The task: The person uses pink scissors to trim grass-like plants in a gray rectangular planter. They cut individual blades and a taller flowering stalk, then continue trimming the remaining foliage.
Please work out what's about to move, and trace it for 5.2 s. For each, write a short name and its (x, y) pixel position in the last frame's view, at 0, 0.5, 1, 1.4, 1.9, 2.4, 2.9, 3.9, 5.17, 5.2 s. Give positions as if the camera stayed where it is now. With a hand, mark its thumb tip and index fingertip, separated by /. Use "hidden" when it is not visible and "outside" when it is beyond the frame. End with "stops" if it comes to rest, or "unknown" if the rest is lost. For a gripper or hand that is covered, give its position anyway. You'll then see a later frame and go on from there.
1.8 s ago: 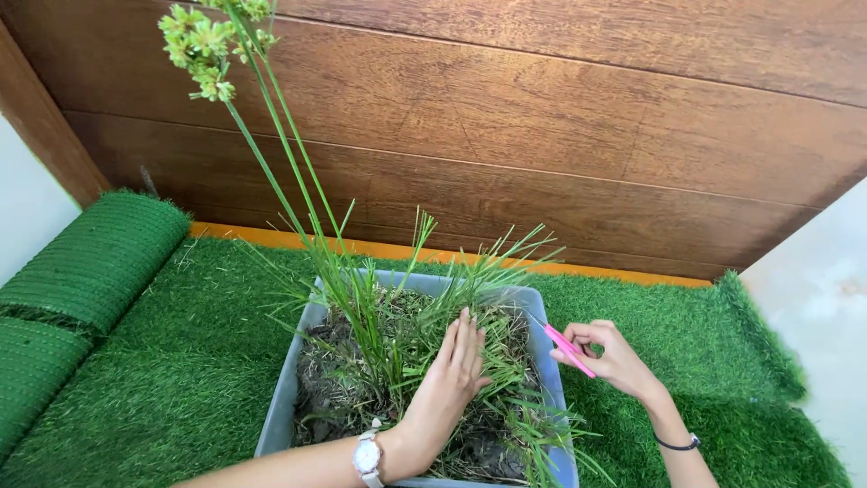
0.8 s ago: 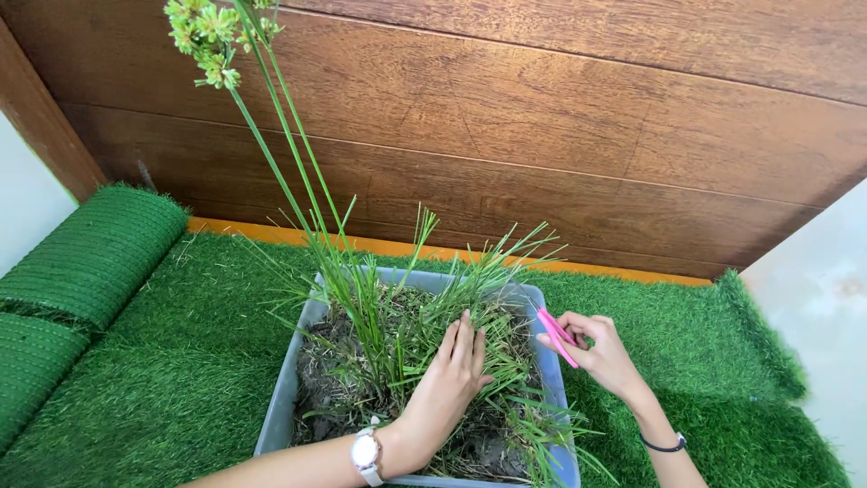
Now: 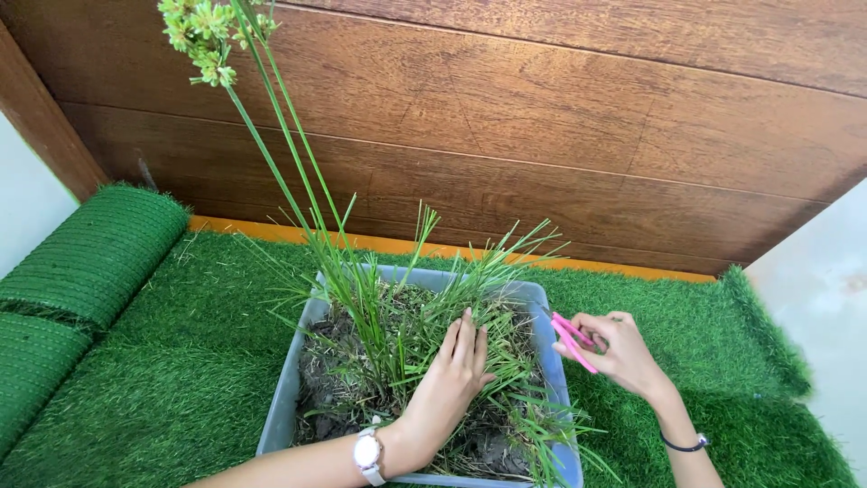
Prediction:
pink-handled scissors: (566, 333) (555, 331) (567, 332) (548, 333) (543, 331) (550, 334) (545, 333) (556, 336) (559, 331) (562, 329)
right hand: (557, 352)/(569, 347) (545, 350)/(560, 348) (559, 343)/(571, 356) (539, 351)/(560, 356) (537, 351)/(550, 356) (542, 349)/(562, 358) (538, 346)/(552, 360) (549, 355)/(564, 356) (550, 349)/(559, 348) (552, 350)/(564, 349)

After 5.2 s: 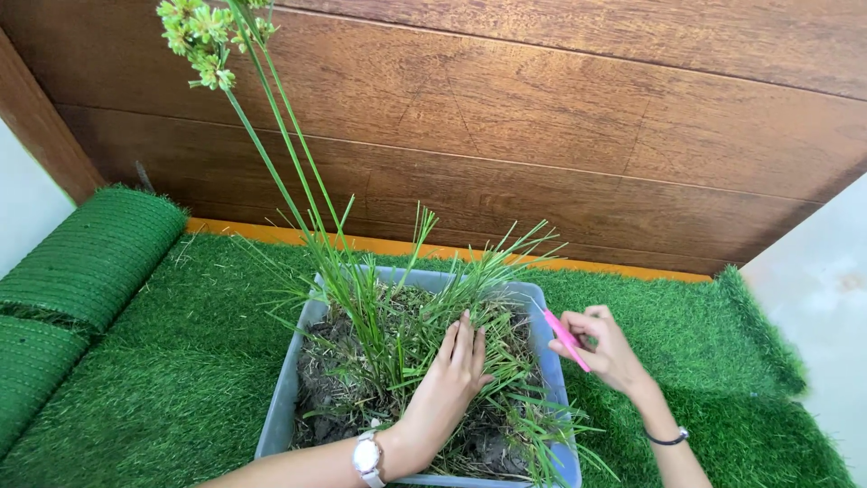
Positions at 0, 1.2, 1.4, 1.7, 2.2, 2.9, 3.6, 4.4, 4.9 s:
pink-handled scissors: (559, 329) (540, 330) (538, 328) (534, 327) (542, 332) (534, 335) (537, 333) (529, 330) (525, 328)
right hand: (549, 350)/(562, 349) (528, 347)/(559, 353) (527, 345)/(553, 350) (525, 344)/(549, 350) (533, 346)/(552, 353) (521, 353)/(553, 359) (528, 344)/(551, 364) (520, 342)/(541, 359) (517, 336)/(540, 356)

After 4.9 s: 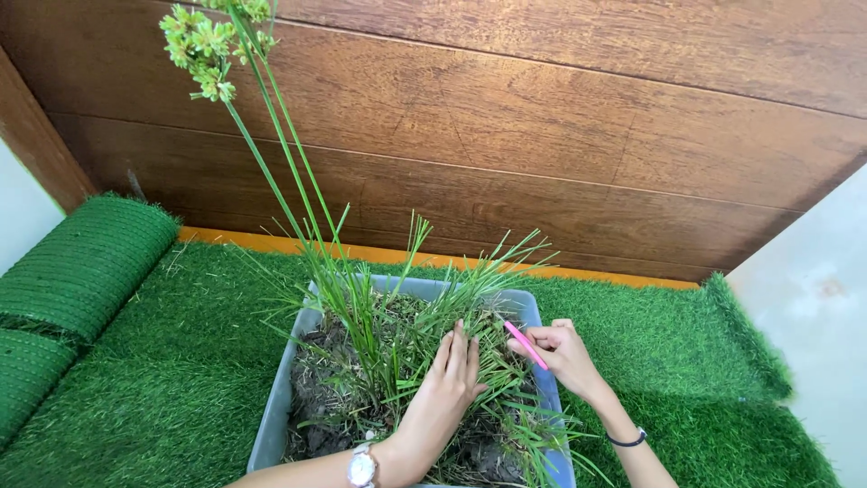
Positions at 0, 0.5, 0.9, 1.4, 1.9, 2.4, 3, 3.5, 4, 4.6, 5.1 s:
pink-handled scissors: (519, 338) (521, 339) (533, 342) (556, 346) (535, 345) (529, 344) (539, 347) (533, 348) (522, 339) (557, 352) (551, 348)
right hand: (511, 346)/(534, 366) (514, 354)/(542, 366) (530, 354)/(545, 365) (548, 360)/(568, 368) (529, 358)/(560, 369) (523, 360)/(551, 371) (529, 360)/(561, 373) (523, 364)/(554, 373) (509, 353)/(531, 361) (550, 358)/(568, 382) (551, 358)/(561, 379)

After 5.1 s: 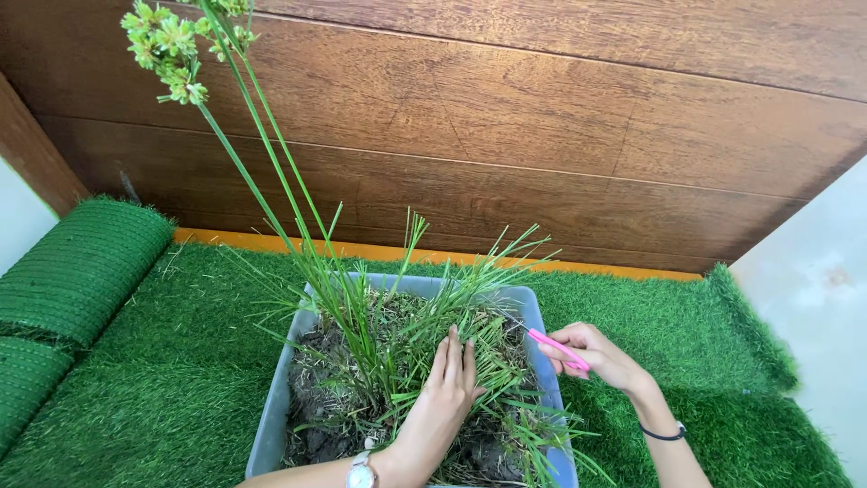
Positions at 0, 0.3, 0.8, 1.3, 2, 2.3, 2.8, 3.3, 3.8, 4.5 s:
pink-handled scissors: (547, 343) (525, 339) (519, 338) (522, 339) (523, 340) (527, 341) (525, 342) (547, 346) (535, 345) (529, 341)
right hand: (547, 353)/(558, 374) (520, 347)/(530, 364) (513, 341)/(526, 365) (515, 345)/(533, 365) (515, 346)/(543, 363) (525, 354)/(547, 363) (521, 359)/(544, 367) (539, 358)/(566, 371) (531, 361)/(532, 368) (522, 357)/(548, 366)

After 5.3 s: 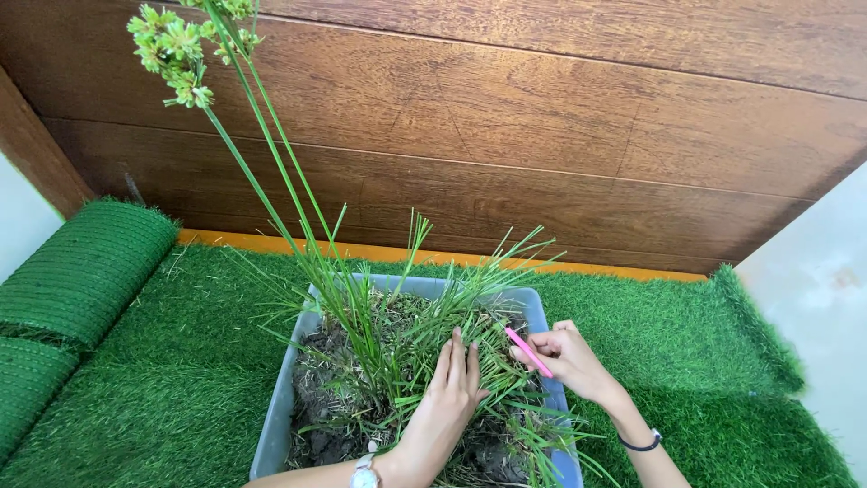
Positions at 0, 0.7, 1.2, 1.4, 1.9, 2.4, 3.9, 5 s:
pink-handled scissors: (522, 346) (539, 338) (554, 331) (579, 311) (635, 281) (611, 310) (570, 355) (563, 334)
left hand: (483, 391)/(468, 345) (491, 401)/(471, 347) (499, 340)/(481, 327) (517, 300)/(507, 286) (549, 389)/(541, 327) (466, 399)/(489, 346) (552, 363)/(535, 347) (507, 354)/(467, 315)
right hand: (515, 352)/(533, 375) (533, 341)/(536, 367) (549, 337)/(555, 361) (580, 321)/(571, 343) (626, 312)/(620, 287) (601, 336)/(604, 324) (578, 362)/(583, 372) (570, 353)/(591, 330)

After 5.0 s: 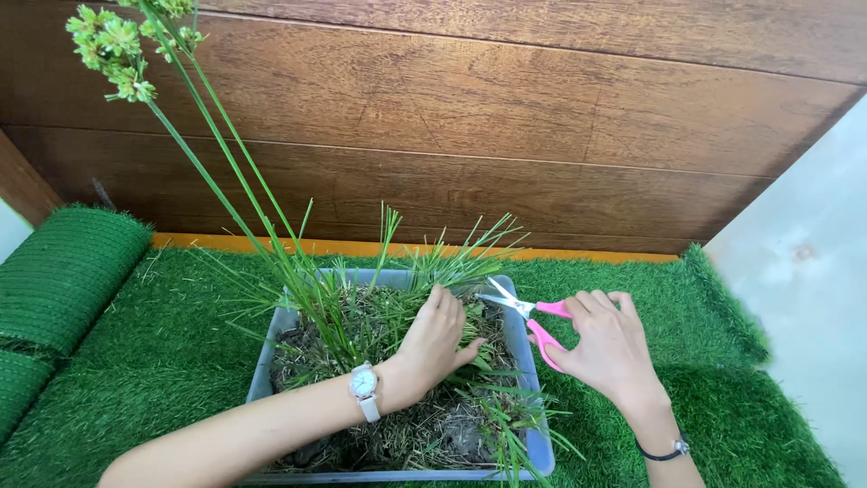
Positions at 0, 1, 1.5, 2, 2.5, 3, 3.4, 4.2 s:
left hand: (481, 340)/(442, 304) (482, 342)/(448, 299) (483, 343)/(448, 299) (481, 344)/(444, 303) (481, 343)/(446, 303) (482, 343)/(451, 300) (480, 342)/(446, 305) (477, 343)/(471, 298)
right hand: (540, 335)/(560, 313) (535, 339)/(561, 321) (536, 342)/(565, 326) (531, 339)/(553, 316) (528, 333)/(552, 311) (508, 337)/(552, 336) (499, 330)/(539, 340) (520, 326)/(542, 299)

